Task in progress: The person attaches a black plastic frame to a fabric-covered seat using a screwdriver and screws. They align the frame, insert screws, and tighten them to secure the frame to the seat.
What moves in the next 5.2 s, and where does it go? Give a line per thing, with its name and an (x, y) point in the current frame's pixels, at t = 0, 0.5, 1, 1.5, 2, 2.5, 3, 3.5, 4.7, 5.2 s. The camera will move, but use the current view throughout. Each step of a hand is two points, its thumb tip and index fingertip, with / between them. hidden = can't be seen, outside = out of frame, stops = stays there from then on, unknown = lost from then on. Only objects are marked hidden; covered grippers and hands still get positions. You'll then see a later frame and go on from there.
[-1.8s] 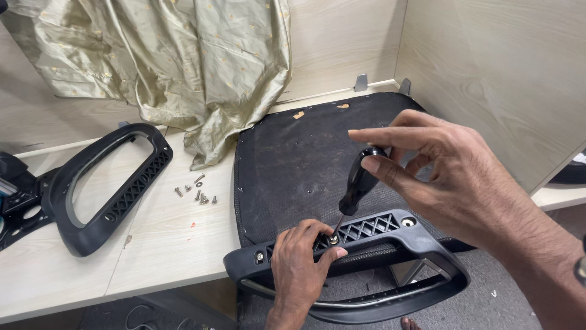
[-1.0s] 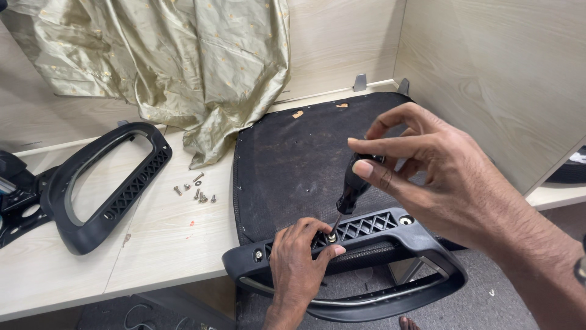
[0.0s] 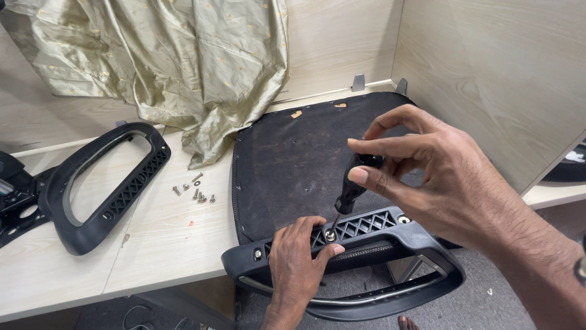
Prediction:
right hand: (361, 179)/(358, 158) (356, 180)/(348, 156) (352, 174)/(343, 154) (356, 170)/(344, 151) (357, 171)/(339, 150) (354, 168)/(338, 155) (362, 170)/(349, 149) (365, 170)/(349, 149) (357, 176)/(353, 158) (351, 179)/(348, 157)

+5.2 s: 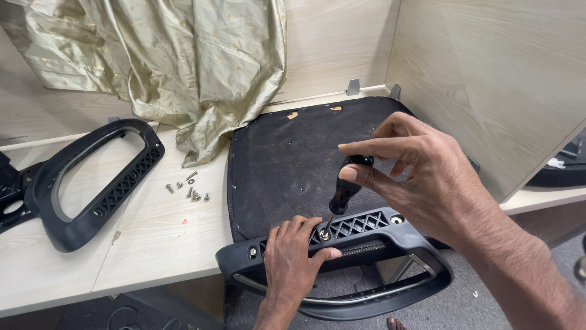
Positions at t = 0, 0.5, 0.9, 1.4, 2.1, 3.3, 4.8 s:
black-handled screwdriver: (345, 189) (344, 188) (346, 189) (344, 191) (340, 187) (347, 184) (363, 184)
silver screw with washer: (325, 235) (325, 235) (324, 236) (324, 237) (322, 237) (334, 230) (344, 232)
left hand: (340, 255)/(319, 221) (339, 255)/(319, 221) (339, 256)/(318, 221) (338, 256)/(319, 221) (338, 257)/(318, 221) (349, 252)/(319, 225) (357, 249)/(322, 224)
right hand: (348, 178)/(345, 156) (352, 173)/(345, 154) (353, 176)/(353, 157) (347, 182)/(351, 156) (351, 170)/(336, 145) (354, 175)/(339, 146) (361, 176)/(376, 159)

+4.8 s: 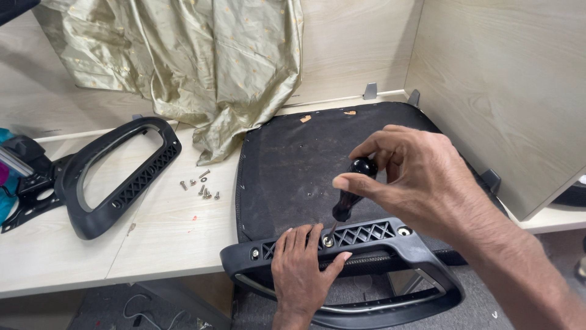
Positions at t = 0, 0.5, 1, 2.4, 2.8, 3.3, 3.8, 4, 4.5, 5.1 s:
black-handled screwdriver: (351, 194) (344, 194) (341, 194) (344, 194) (343, 194) (342, 193) (338, 195) (339, 192) (338, 196) (340, 191)
right hand: (348, 187)/(365, 170) (346, 168)/(346, 152) (333, 177)/(341, 150) (337, 176)/(337, 158) (340, 165)/(335, 146) (339, 171)/(331, 149) (343, 175)/(330, 162) (349, 175)/(334, 160) (330, 185)/(332, 165) (349, 184)/(334, 161)

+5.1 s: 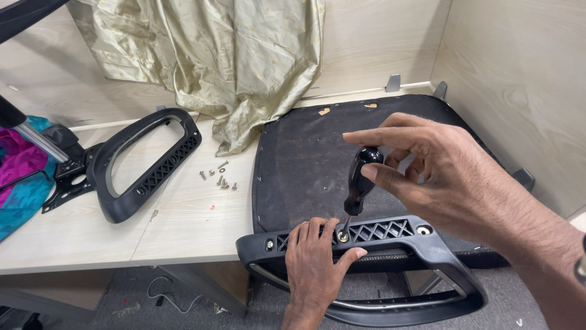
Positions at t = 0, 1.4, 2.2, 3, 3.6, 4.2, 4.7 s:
black-handled screwdriver: (359, 185) (363, 187) (356, 187) (353, 186) (348, 187) (354, 189) (345, 189)
left hand: (367, 253)/(335, 224) (365, 253)/(334, 223) (367, 254)/(336, 224) (353, 239)/(343, 231) stops
right hand: (369, 178)/(353, 153) (363, 183)/(365, 162) (357, 176)/(347, 152) (352, 176)/(344, 144) (353, 181)/(341, 142) (327, 183)/(362, 161) (345, 178)/(336, 150)

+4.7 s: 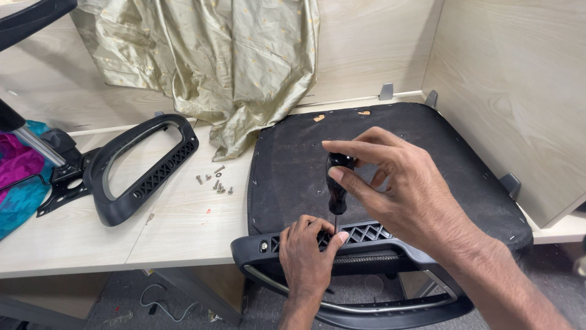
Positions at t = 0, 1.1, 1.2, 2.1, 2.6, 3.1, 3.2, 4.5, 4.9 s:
black-handled screwdriver: (338, 189) (352, 184) (353, 185) (359, 191) (347, 189) (259, 190) (257, 193) (256, 191) (240, 188)
left hand: (348, 237)/(335, 236) (347, 236)/(335, 236) (347, 237)/(335, 235) (352, 241)/(341, 230) (305, 251)/(289, 226) (280, 251)/(268, 236) (278, 248)/(268, 238) (279, 240)/(266, 238) (277, 237)/(265, 240)
right hand: (338, 178)/(329, 152) (339, 178)/(366, 155) (331, 176)/(348, 138) (335, 184)/(353, 161) (330, 199)/(340, 143) (248, 204)/(256, 141) (247, 208)/(254, 144) (239, 202)/(256, 153) (224, 183)/(219, 146)

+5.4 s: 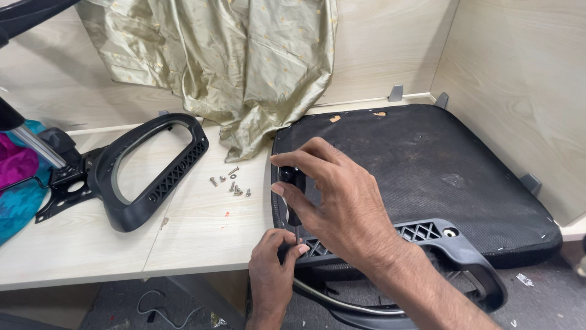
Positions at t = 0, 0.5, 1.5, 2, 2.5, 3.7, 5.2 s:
black-handled screwdriver: (293, 198) (300, 197) (318, 192) (356, 183) (378, 176) (413, 227) (479, 226)
small silver screw: hidden hidden hidden hidden hidden (373, 219) (434, 228)
left hand: (307, 247)/(297, 248) (311, 249)/(297, 253) (302, 234)/(292, 227) (260, 205)/(253, 189) (254, 205)/(258, 200) (375, 220)/(374, 216) (437, 232)/(426, 228)
right hand: (275, 194)/(278, 166) (275, 195)/(297, 166) (307, 164)/(322, 151) (376, 117)/(364, 120) (359, 136)/(349, 149) (374, 228)/(385, 228) (444, 233)/(437, 230)

